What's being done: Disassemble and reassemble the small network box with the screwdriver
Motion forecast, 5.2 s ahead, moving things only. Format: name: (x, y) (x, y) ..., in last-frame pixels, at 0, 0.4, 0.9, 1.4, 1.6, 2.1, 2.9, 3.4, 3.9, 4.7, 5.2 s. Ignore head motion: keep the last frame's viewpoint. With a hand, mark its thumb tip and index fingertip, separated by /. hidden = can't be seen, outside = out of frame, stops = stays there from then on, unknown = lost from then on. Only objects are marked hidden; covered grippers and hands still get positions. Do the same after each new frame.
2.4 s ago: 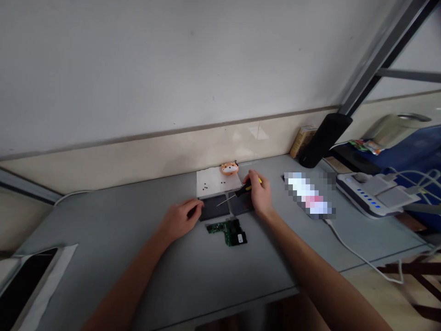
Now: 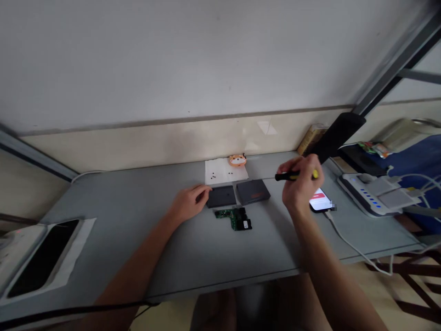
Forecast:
black and yellow screwdriver: (281, 177) (256, 230) (253, 231) (254, 215) (247, 186) (237, 199) (237, 196) (239, 194) (238, 198) (274, 179) (257, 172)
green circuit board: (236, 217) (234, 218) (235, 219) (232, 207) (229, 182) (225, 194) (225, 193) (226, 192) (225, 196) stops
left hand: (205, 191)/(212, 192) (200, 193)/(201, 199) (193, 192)/(197, 200) (196, 192)/(202, 193) (198, 192)/(203, 190) (200, 194)/(205, 193) (202, 194)/(206, 191) (202, 193)/(207, 189) (203, 193)/(208, 191) (227, 203)/(227, 180) (225, 204)/(229, 184)
right hand: (315, 154)/(297, 174) (238, 234)/(242, 224) (241, 231)/(237, 223) (237, 219)/(235, 210) (231, 194)/(231, 185) (228, 203)/(225, 195) (228, 200)/(225, 193) (228, 197)/(227, 192) (229, 204)/(226, 197) (281, 153)/(277, 165) (264, 156)/(262, 168)

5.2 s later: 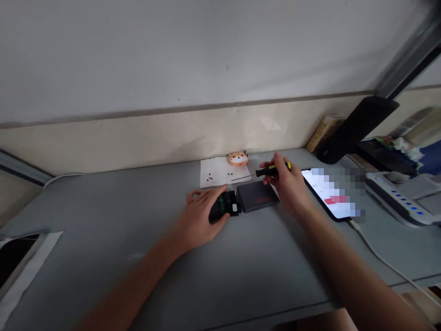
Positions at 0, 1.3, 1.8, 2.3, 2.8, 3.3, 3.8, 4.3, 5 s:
black and yellow screwdriver: (262, 172) (255, 176) (260, 176) (255, 183) (253, 184) (241, 170) (238, 175) (237, 178) (237, 174)
dark grey network box cover: (258, 196) (258, 196) (257, 198) (255, 200) (255, 200) (250, 202) stops
left hand: (222, 212)/(227, 187) (223, 211)/(227, 190) (224, 212)/(226, 190) (221, 198)/(224, 197) (220, 198)/(223, 202) (226, 205)/(227, 187) (228, 213)/(227, 182) (226, 212)/(227, 185) (227, 212)/(226, 197)
right hand: (272, 150)/(268, 166) (265, 155)/(262, 170) (269, 152)/(268, 167) (265, 154)/(262, 173) (264, 156)/(262, 174) (233, 143)/(241, 154) (231, 157)/(238, 165) (230, 160)/(235, 167) (222, 166)/(230, 171)

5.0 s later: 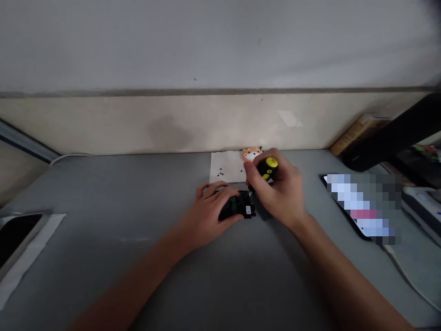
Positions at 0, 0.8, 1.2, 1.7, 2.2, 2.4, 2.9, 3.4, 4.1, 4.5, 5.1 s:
black and yellow screwdriver: (262, 176) (264, 175) (269, 176) (269, 177) (265, 177) (278, 175) (266, 176) (268, 173) (269, 170) (268, 169) (268, 174)
left hand: (240, 213)/(240, 197) (239, 212)/(240, 204) (239, 212)/(240, 205) (239, 213)/(241, 206) (238, 212)/(240, 206) (238, 213)/(240, 207) (231, 216)/(233, 203) (212, 192)/(217, 193) (213, 197)/(219, 196) (238, 214)/(240, 197) (243, 212)/(242, 201)
right hand: (244, 164)/(254, 171) (243, 166)/(259, 173) (256, 155)/(270, 158) (275, 151)/(275, 166) (287, 141)/(271, 164) (270, 153)/(275, 169) (273, 151)/(272, 166) (272, 149)/(272, 166) (278, 145)/(273, 170) (279, 146)/(274, 164) (269, 150)/(275, 166)

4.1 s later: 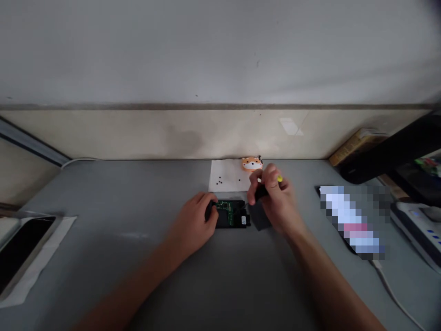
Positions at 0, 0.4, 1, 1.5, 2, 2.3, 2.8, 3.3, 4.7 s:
black and yellow screwdriver: (262, 190) (261, 190) (261, 194) (266, 195) (265, 193) (260, 187) (259, 187) (263, 174) (249, 186)
left hand: (212, 206)/(217, 206) (234, 225)/(237, 208) (238, 223)/(238, 211) (236, 221)/(238, 212) (236, 222)/(237, 212) (236, 222)/(237, 212) (234, 221)/(237, 212) (219, 209)/(227, 205) (216, 200)/(219, 203)
right hand: (270, 170)/(266, 188) (270, 172)/(267, 184) (261, 175)/(268, 185) (261, 173)/(270, 184) (265, 174)/(272, 184) (283, 160)/(258, 170) (262, 170)/(258, 175) (274, 161)/(268, 169) (265, 167)/(257, 176)

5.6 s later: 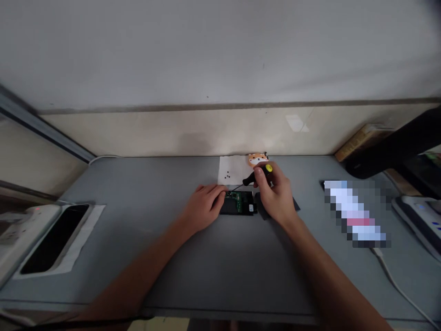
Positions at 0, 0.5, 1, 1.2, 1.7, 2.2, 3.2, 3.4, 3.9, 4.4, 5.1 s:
black and yellow screwdriver: (250, 180) (235, 179) (232, 176) (234, 177) (242, 183) (246, 179) (239, 178) (236, 177) (236, 178) (235, 180) (249, 179)
right hand: (253, 169)/(253, 172) (228, 177)/(232, 179) (227, 167)/(230, 172) (230, 169)/(233, 171) (241, 177)/(242, 177) (248, 173)/(248, 173) (243, 145)/(250, 170) (238, 147)/(247, 169) (241, 149)/(251, 172) (240, 151)/(250, 176) (264, 139)/(270, 170)

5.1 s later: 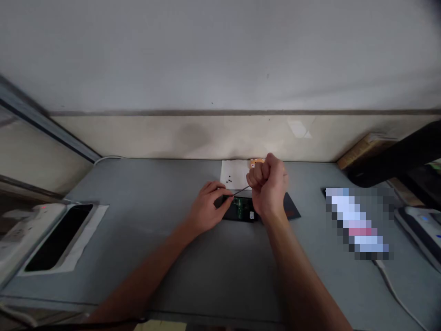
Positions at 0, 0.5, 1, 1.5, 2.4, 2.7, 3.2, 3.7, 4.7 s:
black and yellow screwdriver: (251, 186) (251, 185) (247, 185) (243, 186) (240, 184) (242, 185) (240, 185) (240, 186) (247, 185)
left hand: (231, 195)/(233, 196) (232, 196)/(233, 196) (231, 197)/(234, 190) (222, 196)/(229, 196) (223, 198)/(230, 198) (223, 197)/(231, 197) (223, 198)/(230, 199) stops
right hand: (267, 148)/(272, 177) (268, 149)/(272, 178) (261, 150)/(267, 180) (254, 155)/(260, 179) (246, 153)/(253, 178) (250, 155)/(256, 178) (248, 151)/(257, 179) (247, 153)/(256, 181) (261, 156)/(262, 176)

